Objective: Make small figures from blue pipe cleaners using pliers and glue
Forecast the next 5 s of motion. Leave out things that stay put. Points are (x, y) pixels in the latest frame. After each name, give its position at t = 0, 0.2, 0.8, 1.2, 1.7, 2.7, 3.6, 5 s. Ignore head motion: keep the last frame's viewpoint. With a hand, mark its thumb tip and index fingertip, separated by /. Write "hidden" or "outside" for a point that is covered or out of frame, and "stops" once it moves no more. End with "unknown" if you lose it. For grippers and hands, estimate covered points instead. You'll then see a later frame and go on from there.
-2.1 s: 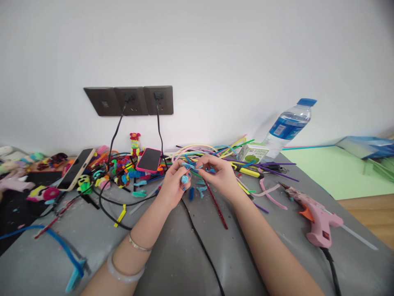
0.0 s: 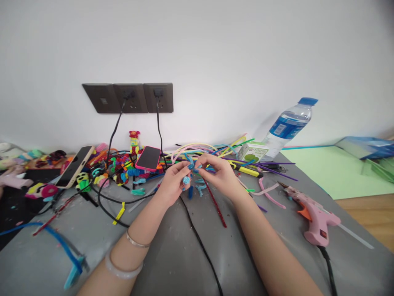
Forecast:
small blue pipe cleaner figure: (188, 176) (189, 176) (188, 176) (189, 176) (191, 178) (199, 169) (198, 169) (201, 165)
left hand: (196, 166)/(192, 168) (196, 166)/(194, 168) (194, 165)/(192, 167) (196, 167)/(189, 171) (199, 170)/(190, 173) (198, 175)/(198, 171) (195, 172)/(195, 174) (198, 168)/(194, 166)
right hand: (197, 167)/(197, 170) (197, 167)/(197, 168) (199, 166)/(198, 168) (199, 165)/(198, 169) (199, 165)/(197, 169) (203, 164)/(203, 165) (200, 167)/(200, 167) (205, 163)/(210, 165)

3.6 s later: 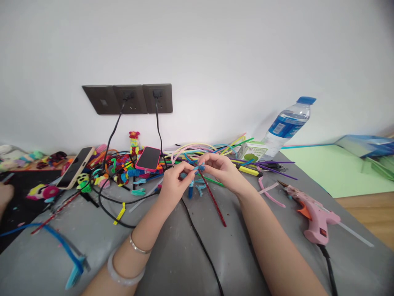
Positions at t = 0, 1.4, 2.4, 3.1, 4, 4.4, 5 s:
small blue pipe cleaner figure: (198, 169) (200, 165) (189, 165) (193, 165) stops
left hand: (195, 172)/(194, 174) (197, 167)/(193, 166) (193, 168)/(185, 159) (195, 166)/(193, 159) (196, 167)/(195, 164) (197, 167)/(196, 166) (198, 169)/(192, 167)
right hand: (199, 167)/(200, 167) (204, 162)/(209, 165) (209, 153)/(210, 151) (202, 160)/(199, 156) (198, 162)/(198, 164) (197, 162)/(198, 163) (201, 155)/(195, 159)

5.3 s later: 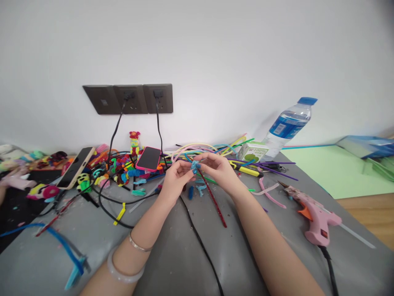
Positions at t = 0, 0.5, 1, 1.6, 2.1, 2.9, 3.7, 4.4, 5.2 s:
left hand: (198, 170)/(192, 167) (199, 173)/(193, 163) (194, 168)/(192, 163) (194, 167)/(192, 162) (192, 166)/(188, 159) (191, 164)/(187, 158) (192, 165)/(188, 162) (193, 165)/(188, 160) (196, 171)/(192, 165)
right hand: (195, 165)/(194, 161) (200, 161)/(200, 160) (201, 161)/(202, 160) (195, 166)/(196, 167) (196, 165)/(196, 166) (194, 163)/(196, 166) (194, 165)/(199, 170) (194, 164)/(198, 170) (213, 176)/(211, 177)

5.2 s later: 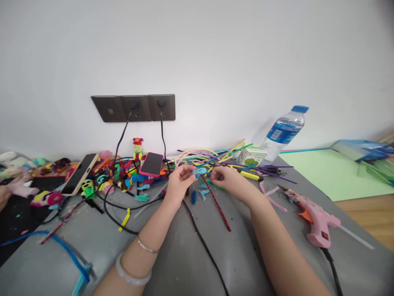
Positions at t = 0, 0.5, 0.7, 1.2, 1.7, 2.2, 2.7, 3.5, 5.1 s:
pink hot glue gun: (316, 216) (316, 216) (322, 217) (336, 218) (321, 147) (254, 155) (238, 166) (237, 167) (315, 158)

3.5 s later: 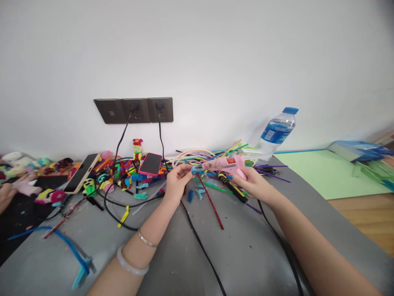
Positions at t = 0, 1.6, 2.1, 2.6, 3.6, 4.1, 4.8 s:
small blue pipe cleaner figure: (196, 169) (196, 167) (196, 168) (196, 168) (202, 171) (204, 173) (205, 174)
pink hot glue gun: (228, 164) (300, 155) (326, 207) (319, 214) stops
left hand: (196, 172)/(191, 168) (194, 170)/(190, 166) (194, 170)/(190, 166) (194, 170)/(190, 166) (199, 174)/(196, 170) (201, 175)/(198, 171) (203, 175)/(199, 172)
right hand: (226, 176)/(232, 183) (293, 160)/(288, 171) (322, 205)/(319, 220) (313, 213)/(324, 222) (214, 177)/(213, 180) (212, 168)/(212, 172) (210, 172)/(211, 174)

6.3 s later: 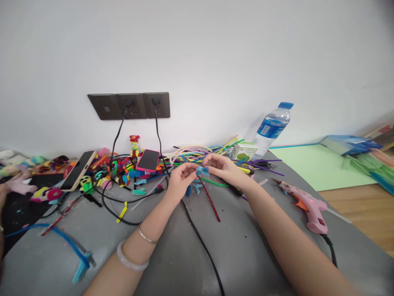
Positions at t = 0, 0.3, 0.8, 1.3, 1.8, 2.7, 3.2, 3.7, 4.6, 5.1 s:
small blue pipe cleaner figure: (203, 171) (203, 171) (202, 169) (201, 170) (201, 170) (223, 150) (213, 155) (212, 160) (205, 166) (198, 168)
left hand: (200, 172)/(198, 168) (201, 172)/(199, 169) (198, 171)/(196, 167) (198, 171)/(197, 168) (199, 172)/(197, 169) (183, 164)/(184, 162) (203, 182)/(209, 183) (218, 207)/(229, 211) (190, 166)/(192, 165) (197, 170)/(196, 167)
right hand: (203, 167)/(205, 166) (202, 167)/(203, 167) (206, 161)/(200, 169) (201, 168)/(199, 171) (201, 167)/(201, 165) (225, 147)/(221, 147) (215, 151)/(214, 152) (212, 155)/(211, 156) (205, 163)/(201, 156) (199, 166)/(197, 153)

